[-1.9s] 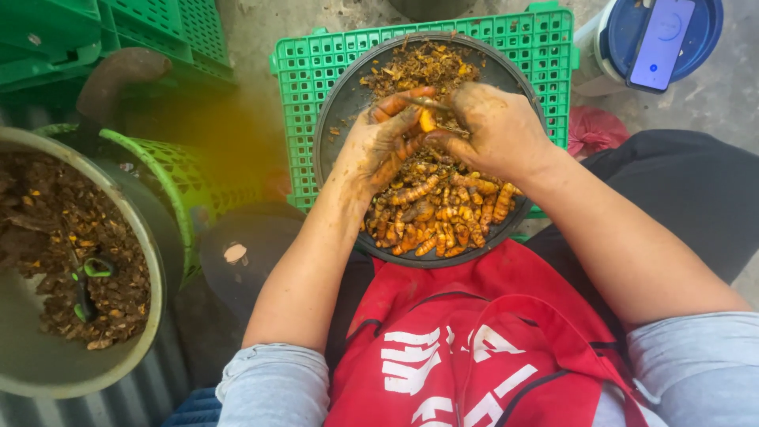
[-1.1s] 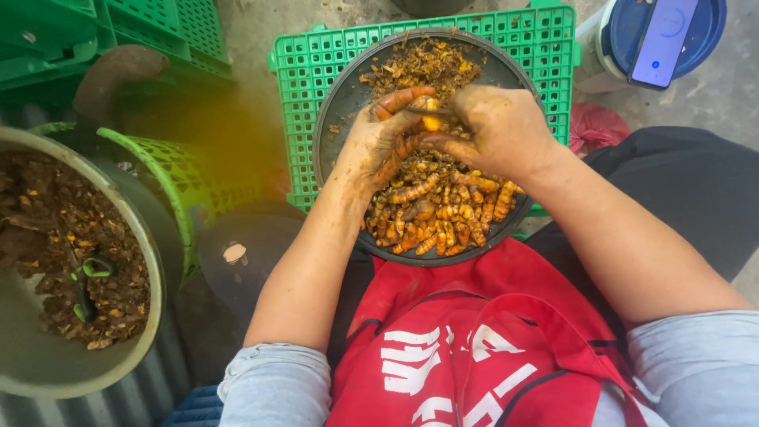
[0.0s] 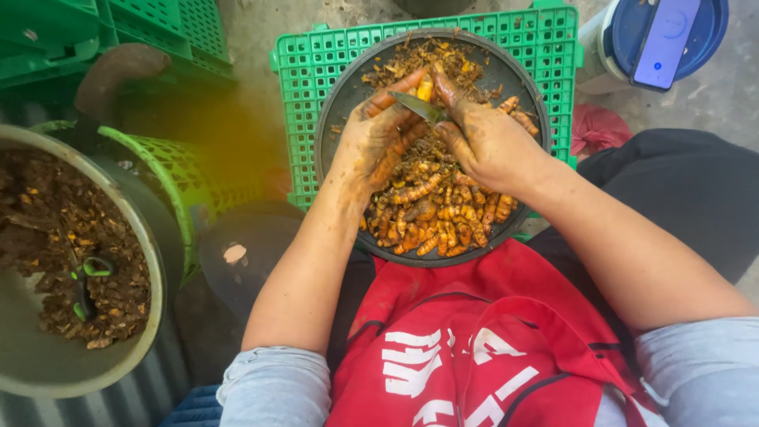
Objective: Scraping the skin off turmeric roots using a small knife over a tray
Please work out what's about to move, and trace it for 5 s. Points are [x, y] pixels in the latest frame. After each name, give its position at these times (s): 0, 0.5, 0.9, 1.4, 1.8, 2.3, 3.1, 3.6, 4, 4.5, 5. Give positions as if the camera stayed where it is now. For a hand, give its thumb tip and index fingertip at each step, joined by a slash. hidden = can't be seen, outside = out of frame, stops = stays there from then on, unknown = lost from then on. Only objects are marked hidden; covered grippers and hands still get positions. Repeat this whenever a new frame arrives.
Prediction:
small knife: [427, 111] [430, 91] [430, 91] [429, 84] [432, 93] [432, 93] [429, 90] [432, 86] [430, 86] [443, 88] [440, 100]
small turmeric root: [425, 91] [425, 106] [424, 107] [430, 102] [439, 104] [432, 103] [428, 102] [429, 102] [428, 101] [424, 89] [429, 114]
left hand: [418, 101]/[420, 73] [418, 104]/[420, 85] [421, 109]/[417, 90] [430, 112]/[423, 96] [434, 113]/[423, 95] [426, 108]/[420, 94] [420, 105]/[425, 84] [419, 105]/[424, 87] [420, 102]/[422, 87] [416, 104]/[420, 81] [424, 105]/[425, 90]
right hand: [441, 128]/[436, 70] [447, 113]/[437, 73] [448, 112]/[434, 72] [449, 108]/[441, 72] [449, 109]/[441, 63] [448, 110]/[442, 62] [448, 110]/[435, 70] [453, 109]/[437, 73] [453, 107]/[434, 73] [457, 105]/[448, 91] [452, 111]/[458, 116]

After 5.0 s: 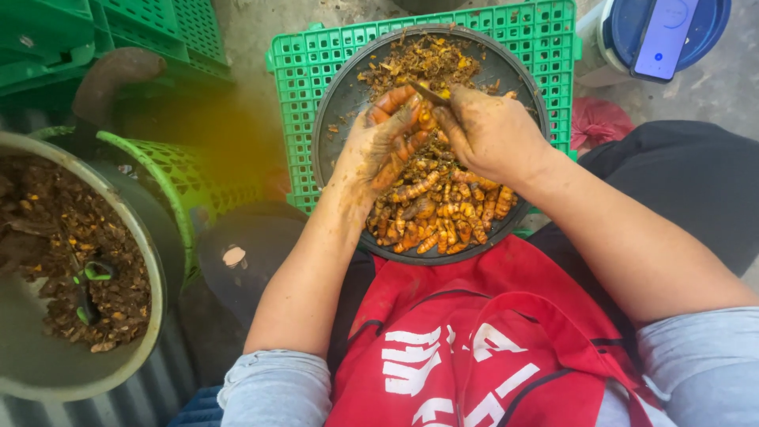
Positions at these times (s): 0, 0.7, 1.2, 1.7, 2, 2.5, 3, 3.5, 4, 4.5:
small knife: [435, 98] [440, 125] [436, 130] [434, 133] [438, 146] [450, 106] [449, 107] [452, 108] [458, 127] [446, 134]
left hand: [419, 104]/[420, 88] [424, 106]/[433, 86] [430, 105]/[438, 90] [432, 110]/[437, 97] [427, 108]/[431, 97] [432, 107]/[436, 90] [427, 110]/[433, 93] [430, 112]/[441, 95] [429, 106]/[432, 90] [422, 99]/[427, 83]
right hand: [447, 109]/[453, 114] [425, 133]/[464, 135] [428, 136]/[461, 137] [423, 142]/[455, 134] [424, 155]/[460, 145] [427, 142]/[460, 109] [419, 136]/[461, 112] [426, 149]/[472, 111] [424, 141]/[465, 122] [427, 149]/[464, 130]

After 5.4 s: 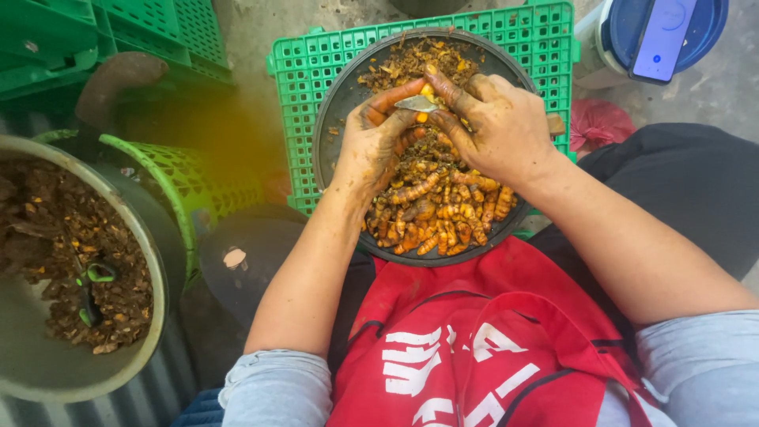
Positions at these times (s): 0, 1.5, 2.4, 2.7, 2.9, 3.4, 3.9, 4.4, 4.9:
small knife: [425, 106] [432, 92] [430, 105] [435, 94] [427, 120] [423, 124] [446, 85] [474, 167] [486, 143]
left hand: [417, 110]/[419, 86] [427, 111]/[421, 100] [421, 109]/[421, 93] [419, 109]/[423, 92] [413, 104]/[416, 80] [412, 104]/[412, 84] [413, 106]/[413, 90] [417, 180]/[417, 177] unknown
right hand: [433, 115]/[429, 71] [440, 107]/[428, 67] [440, 115]/[427, 73] [442, 108]/[428, 69] [437, 131]/[432, 67] [431, 137]/[424, 82] [454, 102]/[445, 55] [468, 169]/[487, 159] [492, 154]/[514, 139]

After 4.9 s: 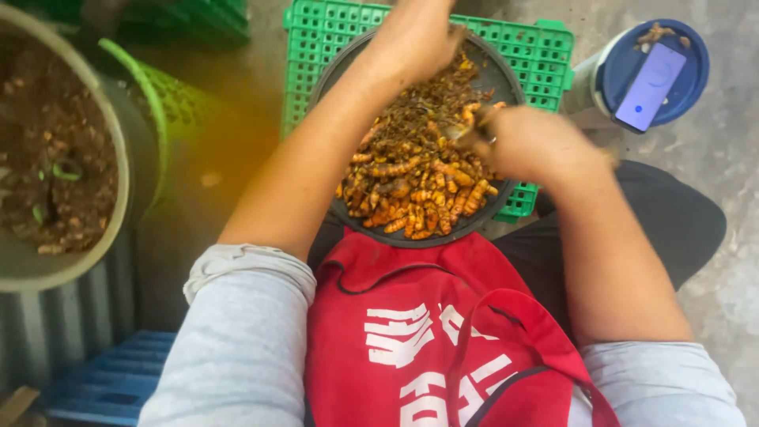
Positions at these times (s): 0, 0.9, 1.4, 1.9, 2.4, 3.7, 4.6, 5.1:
small knife: [465, 133] [466, 127] [451, 73] [435, 65] [422, 89] [413, 114] [430, 90] [398, 120]
right hand: [468, 142]/[491, 135] [478, 140]/[494, 135] [451, 92]/[466, 93] [419, 97]/[446, 83] [415, 120]/[434, 118] [416, 134]/[431, 134] [435, 113]/[446, 112] [406, 146]/[415, 140]

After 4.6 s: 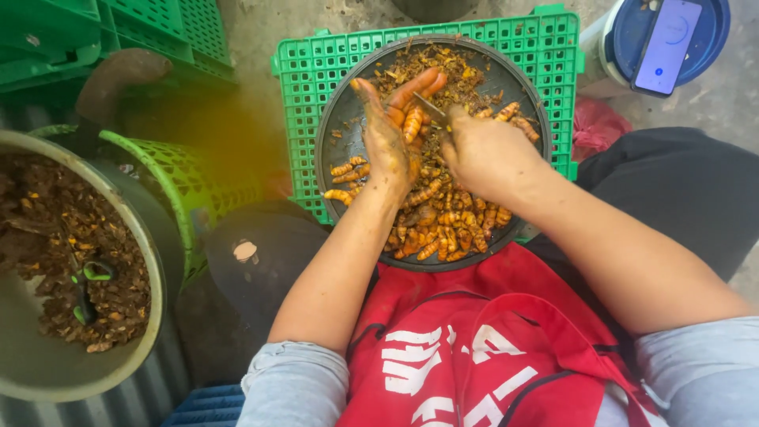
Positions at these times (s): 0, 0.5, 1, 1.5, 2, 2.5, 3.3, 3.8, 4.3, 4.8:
small knife: [436, 114] [410, 152] [415, 131] [430, 105] [406, 149] [423, 143] [403, 147] [428, 115] [410, 155] [441, 114]
plump ridged turmeric root: [413, 123] [405, 128] [402, 129] [404, 121] [396, 122] [398, 128] [393, 120] stops
left hand: [355, 87]/[433, 78] [332, 95]/[421, 91] [329, 94]/[417, 86] [331, 88]/[418, 74] [330, 91]/[408, 78] [332, 97]/[408, 85] [329, 94]/[402, 86] [349, 90]/[418, 60] [344, 93]/[403, 59] [382, 108]/[408, 60]
right hand: [447, 138]/[458, 133] [423, 177]/[430, 167] [433, 160]/[440, 149] [442, 137]/[450, 122] [420, 173]/[431, 164] [427, 167]/[433, 156] [420, 169]/[427, 153] [436, 146]/[447, 129] [421, 178]/[430, 167] [418, 119]/[427, 127]

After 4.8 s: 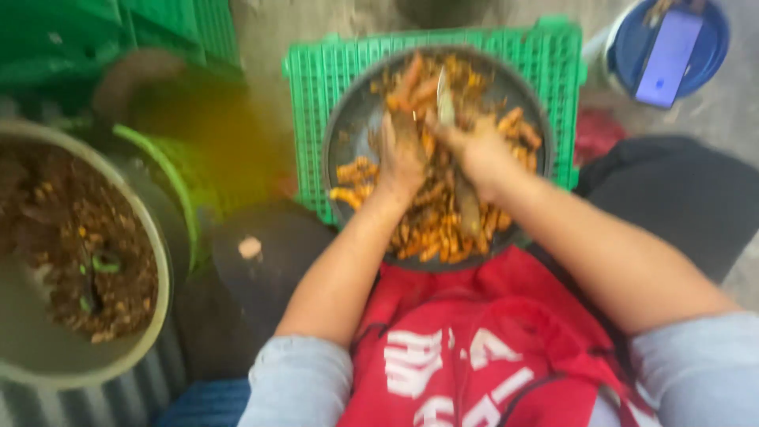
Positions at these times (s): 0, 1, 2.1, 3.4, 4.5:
small knife: [448, 119] [426, 120] [408, 144] [435, 112] [405, 145]
left hand: [393, 111]/[418, 65] [344, 98]/[402, 104] [351, 101]/[408, 101] [342, 84]/[409, 93] [337, 96]/[404, 100]
right hand: [427, 122]/[434, 131] [429, 137]/[439, 131] [425, 158]/[431, 152] [436, 131]/[451, 131] [417, 163]/[425, 155]

